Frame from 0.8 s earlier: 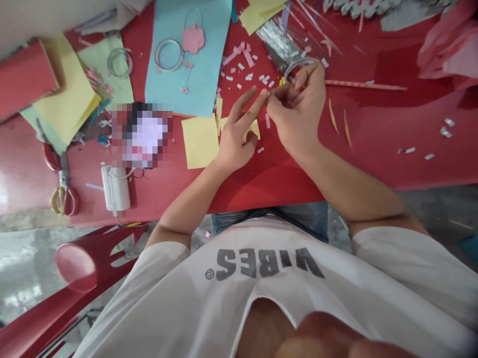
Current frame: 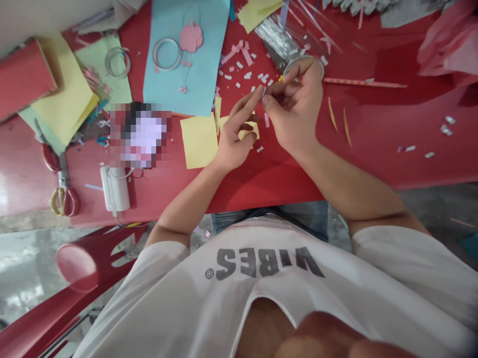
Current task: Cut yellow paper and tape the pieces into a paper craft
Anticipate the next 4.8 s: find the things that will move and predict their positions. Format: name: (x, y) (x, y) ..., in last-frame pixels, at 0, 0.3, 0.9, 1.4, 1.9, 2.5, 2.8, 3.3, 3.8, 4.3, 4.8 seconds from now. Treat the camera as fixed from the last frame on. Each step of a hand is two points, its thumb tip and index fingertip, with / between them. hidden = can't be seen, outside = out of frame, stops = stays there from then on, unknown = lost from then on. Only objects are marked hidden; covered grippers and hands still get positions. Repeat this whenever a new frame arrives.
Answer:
small piece of double-sided tape: (264, 92) (262, 94) (262, 96) (256, 94) (254, 96) (253, 97) (254, 98) (255, 97) (255, 95) (258, 92) (257, 97)
left hand: (253, 133)/(264, 92) (252, 130)/(264, 95) (253, 126)/(261, 97) (244, 117)/(254, 94) (242, 116)/(252, 97) (242, 122)/(253, 97) (242, 120)/(253, 98) (243, 118)/(253, 99) (242, 129)/(255, 96) (259, 143)/(264, 89) (258, 137)/(260, 94)
right hand: (257, 87)/(286, 86) (256, 90)/(289, 86) (256, 91)/(287, 87) (278, 84)/(285, 78) (272, 84)/(272, 82) (283, 84)/(270, 89) (278, 77)/(268, 88) (261, 96)/(256, 96) (259, 99)/(260, 101) (264, 94)/(254, 99) (262, 103)/(260, 110)

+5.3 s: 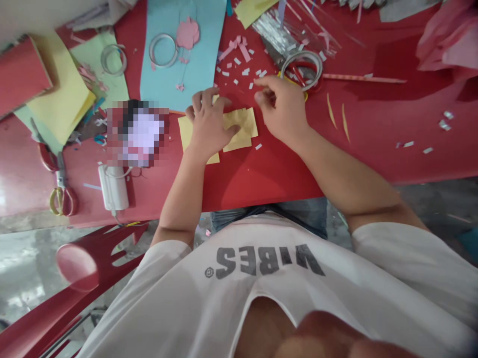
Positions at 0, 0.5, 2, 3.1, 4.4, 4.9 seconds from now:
small notched yellow paper: (240, 128) (239, 121) (235, 123) (236, 118) stops
left hand: (246, 124)/(236, 103) (240, 114)/(233, 105) (244, 117)/(237, 119) (240, 118)/(243, 117) (236, 113)/(241, 116) (246, 112)/(242, 117)
right hand: (254, 95)/(255, 87) (245, 101)/(256, 82) (237, 125)/(246, 117) (238, 125)/(246, 119) (236, 125)/(244, 110) (248, 117)/(255, 85)

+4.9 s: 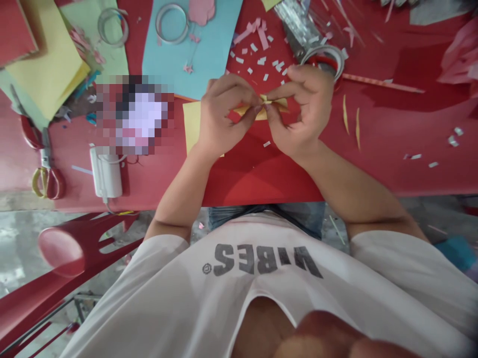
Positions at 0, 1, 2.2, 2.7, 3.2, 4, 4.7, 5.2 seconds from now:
small notched yellow paper: (261, 107) (261, 118) (250, 122) (256, 123) stops
white tape roll: (323, 64) (323, 64) (319, 72) (311, 68) (290, 70) (287, 72) (293, 65) (309, 62)
small piece of double-sided tape: hidden hidden hidden hidden hidden (267, 97) (181, 58) (238, 80)
left hand: (263, 104)/(257, 109) (266, 112)/(260, 78) (250, 104)/(251, 86) (254, 104)/(251, 100) (272, 109)/(274, 81) (262, 105)/(264, 99) (175, 55)/(187, 59) (238, 81)/(240, 84)
right hand: (264, 110)/(276, 74) (254, 93)/(278, 71) (307, 77)/(305, 44) (286, 83)/(300, 83) (264, 105)/(276, 103) (256, 106)/(271, 104) (261, 103)/(276, 105) (288, 73)/(294, 75)

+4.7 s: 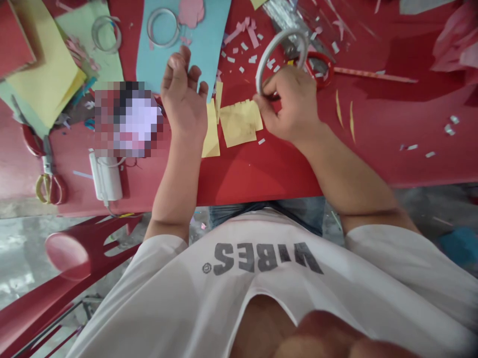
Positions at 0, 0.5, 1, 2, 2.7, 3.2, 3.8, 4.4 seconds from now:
white tape roll: (282, 63) (297, 59) (317, 53) stops
small piece of double-sided tape: (173, 61) (230, 80) (262, 88) (273, 83) (272, 83) (275, 80) (272, 77) (247, 62)
left hand: (167, 58)/(179, 62) (229, 81)/(232, 84) (252, 115)/(262, 84) (256, 121)/(260, 82) (264, 116)/(269, 86) (259, 122)/(270, 85) (259, 128)/(267, 77) (236, 112)/(245, 64)
right hand: (254, 101)/(269, 103) (278, 70)/(284, 73) (262, 91)/(276, 77) (245, 99)/(264, 88) (280, 79)/(292, 74) (287, 86)/(304, 75) (272, 86)/(302, 79) (289, 58)/(292, 61)

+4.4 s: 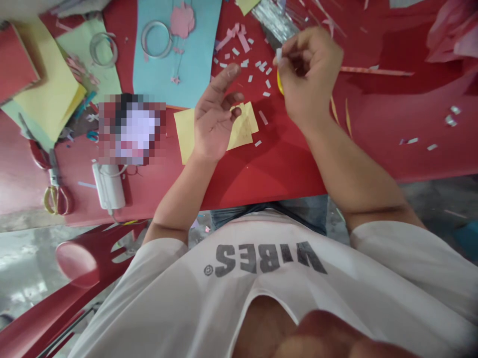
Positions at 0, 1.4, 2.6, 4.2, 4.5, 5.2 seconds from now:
small piece of double-sided tape: (235, 69) (254, 85) (257, 85) hidden hidden hidden
left hand: (228, 117)/(234, 71) (238, 116)/(249, 85) (251, 123)/(256, 85) (252, 120)/(234, 108) (241, 114)/(239, 108) (245, 107)/(240, 110)
right hand: (276, 61)/(280, 64) (248, 92)/(259, 94) (258, 94)/(263, 101) (244, 104)/(247, 85) unknown

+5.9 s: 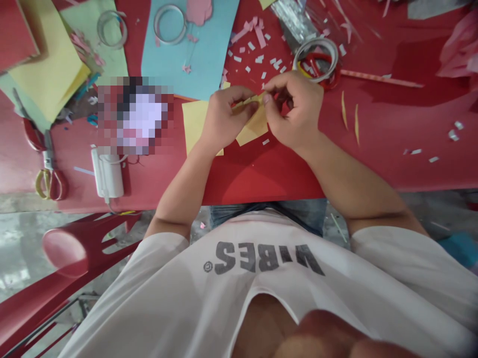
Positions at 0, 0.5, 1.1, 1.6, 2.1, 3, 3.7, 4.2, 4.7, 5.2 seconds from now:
left hand: (261, 102)/(255, 108) (257, 102)/(255, 110) (256, 102)/(261, 102) (256, 101)/(265, 101) (254, 103)/(260, 109) (257, 88)/(251, 99) (253, 102)/(260, 102) (256, 104)/(260, 105) (251, 99)/(251, 109) (256, 99)/(255, 102)
right hand: (263, 98)/(265, 97) (257, 100)/(261, 103) (253, 102)/(263, 105) (259, 104)/(265, 106) (257, 110)/(260, 109) (256, 107)/(260, 90) (256, 98)/(265, 101) (256, 108)/(263, 105) (260, 107)/(257, 95) (259, 104)/(256, 90)

